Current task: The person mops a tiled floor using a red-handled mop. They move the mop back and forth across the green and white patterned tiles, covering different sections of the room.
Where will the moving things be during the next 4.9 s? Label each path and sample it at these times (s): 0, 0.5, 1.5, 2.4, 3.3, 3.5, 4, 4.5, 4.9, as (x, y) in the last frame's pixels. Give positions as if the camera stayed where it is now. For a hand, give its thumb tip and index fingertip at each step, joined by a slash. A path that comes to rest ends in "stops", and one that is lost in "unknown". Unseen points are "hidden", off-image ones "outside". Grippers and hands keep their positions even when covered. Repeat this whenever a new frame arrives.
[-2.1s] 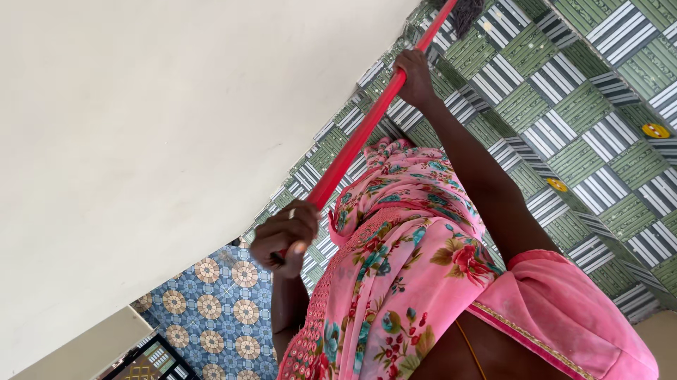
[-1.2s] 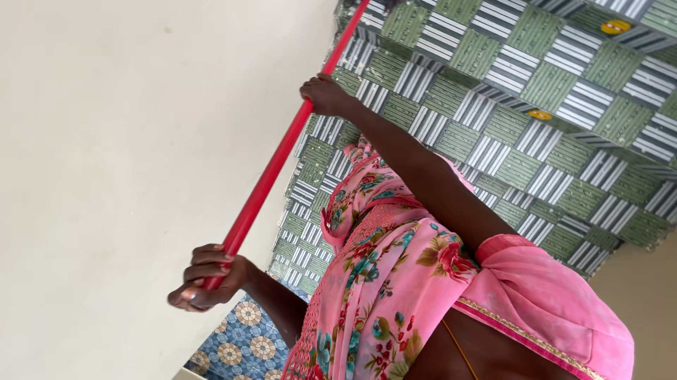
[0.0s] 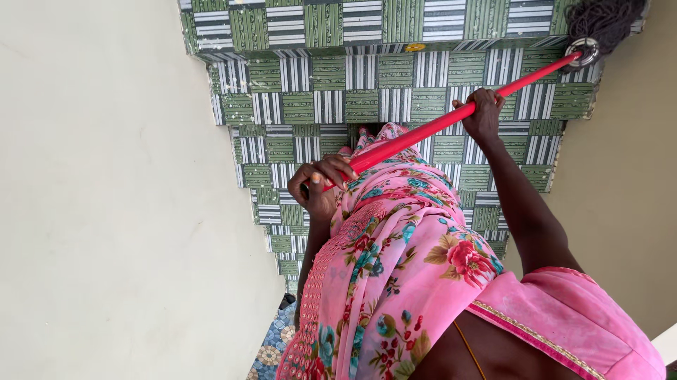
red-handled string mop: (455, 116) (327, 157) (174, 207) (528, 123) (254, 218) (202, 234) (173, 225) (312, 152) (509, 133)
left hand: (317, 173)/(326, 182) (176, 291)/(201, 286) outside (453, 140)/(459, 133) outside outside outside (32, 225)/(26, 201) (425, 137)/(425, 115)
right hand: (454, 103)/(469, 103) (341, 150)/(351, 143) (205, 201)/(198, 196) (508, 113)/(512, 112) (276, 208)/(274, 203) (229, 218)/(227, 215) (201, 218)/(196, 211) (320, 155)/(321, 146) (492, 132)/(509, 117)

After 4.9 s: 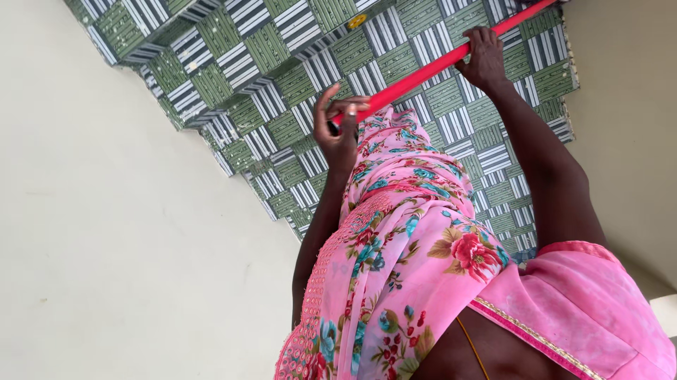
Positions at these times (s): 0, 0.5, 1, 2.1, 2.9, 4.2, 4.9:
red-handled string mop: (450, 59) (393, 97) (245, 258) (249, 193) (443, 58) (186, 293) (313, 152)
left hand: (343, 109)/(331, 90) (276, 171)/(266, 155) outside (74, 368)/(81, 347) (348, 118)/(353, 109) outside (111, 280)/(129, 255)
right hand: (452, 63)/(462, 40) (387, 92)/(401, 86) (269, 240)/(265, 234) (266, 191)/(269, 183) (441, 56)/(443, 49) (217, 272)/(216, 268) (324, 151)/(324, 144)

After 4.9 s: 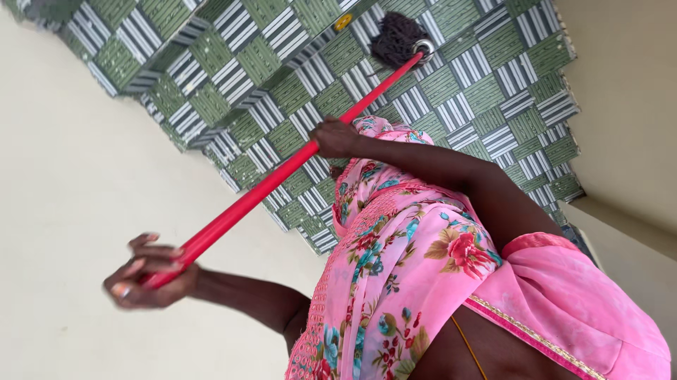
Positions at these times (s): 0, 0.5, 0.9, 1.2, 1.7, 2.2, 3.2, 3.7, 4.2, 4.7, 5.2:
red-handled string mop: (307, 151) (462, 46) (335, 137) (273, 228) (218, 285) (225, 276) outside (293, 56) (176, 259) (181, 303) (208, 223)
left hand: (119, 293)/(135, 268) (371, 100)/(369, 80) (181, 327)/(179, 306) outside outside outside (326, 53)/(330, 52) (204, 189)/(209, 179) outside outside outside
right hand: (320, 151)/(320, 144) (455, 45)/(459, 40) (361, 117)/(358, 109) (303, 194)/(295, 192) (238, 245)/(232, 246) (247, 246)/(237, 243) outside (300, 53)/(309, 38) (198, 243)/(194, 230) (204, 284)/(196, 278) (231, 212)/(227, 201)

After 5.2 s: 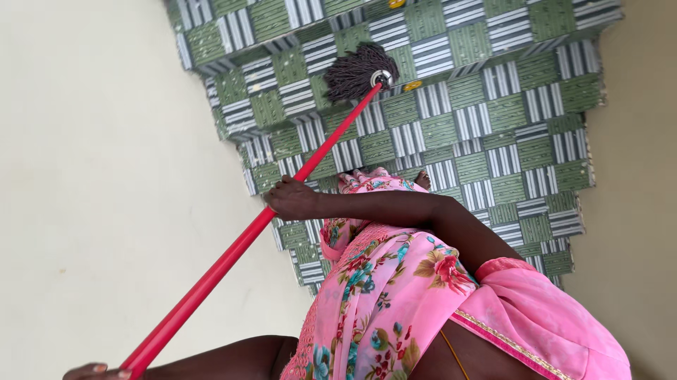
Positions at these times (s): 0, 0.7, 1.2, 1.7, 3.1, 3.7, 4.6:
red-handled string mop: (264, 217) (534, 73) (385, 128) (226, 247) (437, 95) (517, 92) (226, 240)
left hand: outside/(110, 362) (485, 139)/(489, 133) (305, 230)/(312, 221) outside (317, 171)/(328, 165) (455, 149)/(464, 138) outside
right hand: (278, 215)/(279, 204) (516, 71)/(529, 53) (377, 111)/(389, 106) (237, 228)/(240, 216) (426, 93)/(428, 88) (492, 81)/(505, 81) (240, 209)/(246, 205)

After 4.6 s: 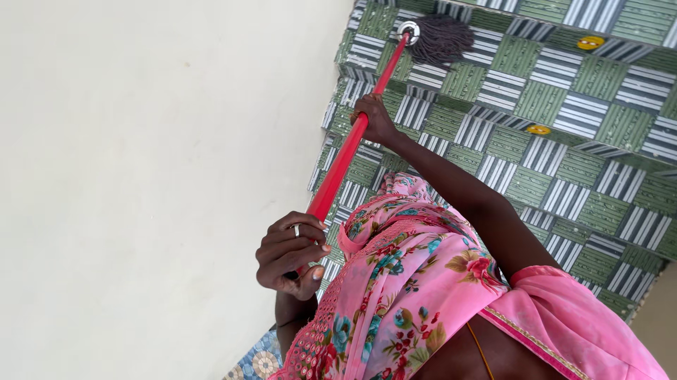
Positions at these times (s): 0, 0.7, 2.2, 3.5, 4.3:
red-handled string mop: (359, 127) (289, 152) (630, 181) (499, 159) (646, 221)
left hand: (323, 264)/(326, 246) (129, 291)/(138, 258) (631, 145)/(652, 148) (437, 144)/(443, 144) (607, 206)/(619, 211)
right hand: (353, 118)/(362, 119) (300, 149)/(301, 147) (581, 165)/(588, 167) (462, 149)/(467, 148) (603, 199)/(609, 206)

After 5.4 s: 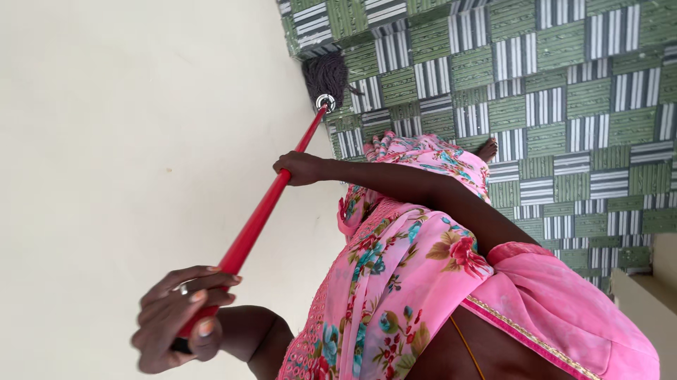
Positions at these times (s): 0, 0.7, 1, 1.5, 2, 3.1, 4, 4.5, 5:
red-handled string mop: (280, 183) (431, 96) (599, 45) outside (655, 131) (294, 132) (370, 70) outside outside
left hand: (199, 319)/(196, 285) (252, 144)/(251, 100) (525, 37)/(518, 16) outside (657, 90)/(668, 69) (316, 267)/(312, 255) (338, 219)/(333, 215) outside outside
right hand: (284, 183)/(286, 177) (407, 102)/(406, 101) (541, 53)/(540, 51) (674, 70)/outside (584, 132)/(588, 128) (294, 110)/(293, 105) (368, 67)/(364, 64) outside outside

